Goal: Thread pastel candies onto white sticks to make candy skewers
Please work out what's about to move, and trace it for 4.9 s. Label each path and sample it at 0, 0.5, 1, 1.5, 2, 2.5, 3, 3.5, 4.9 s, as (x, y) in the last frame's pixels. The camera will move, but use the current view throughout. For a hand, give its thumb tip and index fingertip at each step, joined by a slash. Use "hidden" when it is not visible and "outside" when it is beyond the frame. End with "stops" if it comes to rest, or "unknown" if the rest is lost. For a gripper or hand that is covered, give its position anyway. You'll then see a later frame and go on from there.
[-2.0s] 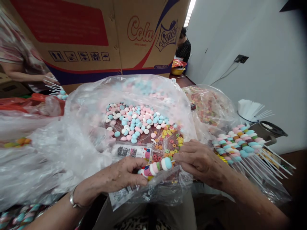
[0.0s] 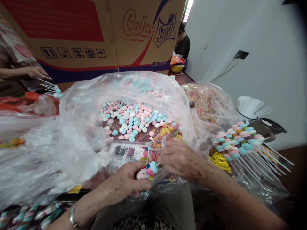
pastel candy skewer: (145, 172) (145, 171) (143, 171) (144, 171) (144, 172) (145, 173) (142, 168) (135, 180) (138, 176)
clear printed candy wrapper: (139, 177) (138, 175) (138, 175) (137, 175) (137, 176) (140, 177) (138, 171) (128, 187) (131, 190)
left hand: (152, 187)/(151, 179) (149, 182)/(150, 175) (146, 180)/(151, 170) (147, 184)/(145, 175) (153, 189)/(148, 180) (150, 186)/(152, 174) (152, 181)/(152, 169) (144, 188)/(141, 185) (150, 182)/(149, 179)
right hand: (162, 162)/(165, 169) (160, 167)/(165, 172) (162, 162)/(169, 169) (161, 161)/(170, 169) (158, 169)/(162, 173) (162, 166)/(166, 173) (155, 162)/(160, 167) (152, 168)/(157, 170) (155, 158)/(156, 162)

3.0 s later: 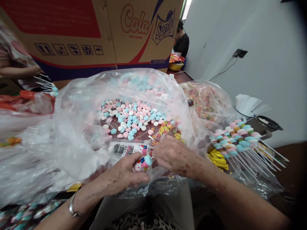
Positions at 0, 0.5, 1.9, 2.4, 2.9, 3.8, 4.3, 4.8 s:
pastel candy skewer: (141, 165) (134, 177) (137, 173) (142, 172) (142, 172) (142, 178) (128, 199) (135, 175)
clear printed candy wrapper: (137, 169) (127, 184) (130, 187) (135, 178) (136, 177) (140, 180) (128, 199) (135, 175)
left hand: (151, 178)/(151, 166) (143, 185)/(140, 182) (149, 179)/(148, 176) (151, 182)/(149, 175) (152, 182)/(148, 172) (157, 185)/(154, 175) (148, 167)/(142, 176) (142, 155)/(142, 163)
right hand: (154, 160)/(159, 164) (151, 165)/(156, 168) (153, 156)/(154, 159) (160, 152)/(171, 159) (161, 154)/(173, 161) (147, 170)/(154, 175) (147, 161)/(153, 165) (143, 158)/(146, 155)

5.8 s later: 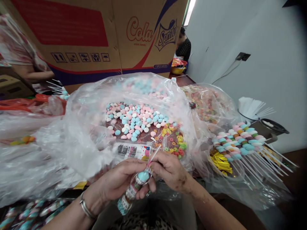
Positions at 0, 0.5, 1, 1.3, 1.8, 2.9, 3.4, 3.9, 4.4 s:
pastel candy skewer: (132, 191) (134, 183) (139, 182) (143, 179) (151, 174) (152, 175) (151, 163) (139, 175) (136, 159)
clear printed candy wrapper: (133, 190) (135, 182) (139, 182) (144, 179) (152, 173) (152, 174) (152, 161) (139, 175) (136, 160)
gold twist tie: hidden hidden hidden hidden hidden (161, 157) (155, 154) hidden hidden
left hand: (152, 164)/(156, 179) (156, 165)/(151, 175) (157, 172)/(150, 182) (164, 180)/(159, 182) (161, 162)/(157, 173) (166, 157)/(159, 160) (157, 153)/(153, 156) (154, 173)/(154, 174) (163, 149)/(164, 149)
right hand: (152, 163)/(150, 169) (160, 162)/(153, 155) (156, 176)/(153, 168) (157, 175)/(161, 176) unknown

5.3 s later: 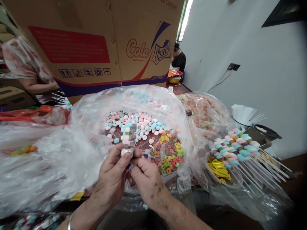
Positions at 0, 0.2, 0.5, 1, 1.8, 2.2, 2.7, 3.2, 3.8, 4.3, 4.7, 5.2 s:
pastel candy skewer: (129, 140) (82, 155) hidden hidden hidden hidden hidden hidden hidden hidden hidden hidden
clear printed candy wrapper: (129, 142) (81, 157) hidden hidden hidden hidden hidden hidden hidden hidden hidden hidden
clear printed candy wrapper: hidden (129, 163) (129, 163) (129, 161) (135, 168) (143, 172) (147, 170) (146, 169) (136, 171) (139, 174) (139, 178) (138, 185)
pastel candy skewer: hidden hidden hidden hidden hidden hidden hidden (232, 153) (175, 162) (165, 169) (155, 176) (137, 186)
left hand: (133, 152)/(127, 146) (100, 167)/(96, 158) unknown
right hand: (129, 166)/(128, 175) (141, 158)/(141, 165) (144, 155)/(141, 154) (143, 149)/(142, 154) (148, 152)/(155, 163) (151, 152)/(162, 169) (252, 172)/(246, 174) (263, 171)/(255, 168) (210, 169)/(200, 167) (197, 168)/(191, 171) (184, 166)/(182, 175) (162, 161)/(158, 161)

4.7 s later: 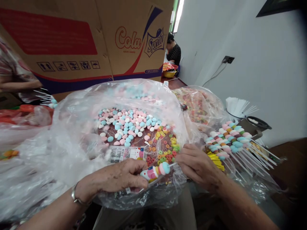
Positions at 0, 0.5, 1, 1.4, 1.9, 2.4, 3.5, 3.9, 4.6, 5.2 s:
clear printed candy wrapper: (133, 178) (132, 185) (138, 168) (131, 182) (126, 194) (119, 207) (137, 186) (137, 185) stops
pastel candy skewer: (151, 174) (132, 185) (137, 169) (131, 183) (126, 195) (119, 207) (137, 186) (137, 185) stops
right hand: (179, 162)/(177, 170) (157, 158)/(153, 158) (141, 161)/(144, 154) (143, 163)/(143, 160) (147, 165)/(144, 172) (149, 190)/(140, 181) (208, 150)/(207, 155) (214, 146)/(211, 150) (151, 162)/(149, 169) (152, 162)/(149, 169)

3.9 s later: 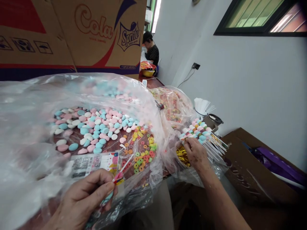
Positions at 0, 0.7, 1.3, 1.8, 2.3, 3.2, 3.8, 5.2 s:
clear printed candy wrapper: (105, 201) (106, 199) (105, 199) (87, 214) (118, 158) hidden hidden hidden
pastel candy skewer: (105, 201) (106, 199) (105, 199) (87, 214) (118, 158) hidden hidden hidden
gold twist tie: hidden (121, 170) (118, 170) (119, 159) (121, 148) hidden hidden hidden
clear printed candy wrapper: hidden hidden hidden hidden hidden (84, 174) (84, 174) (115, 193)
left hand: (117, 181)/(111, 192) (121, 169)/(115, 169) (119, 167)/(116, 172) (115, 200)/(117, 196) (119, 162)/(123, 170) unknown
right hand: (185, 142)/(183, 145) (123, 169)/(121, 178) (125, 169)/(121, 177) (116, 197)/(118, 193) (127, 147)/(126, 156) (93, 190)/(92, 198) (119, 162)/(117, 168) (136, 172)/(137, 187)

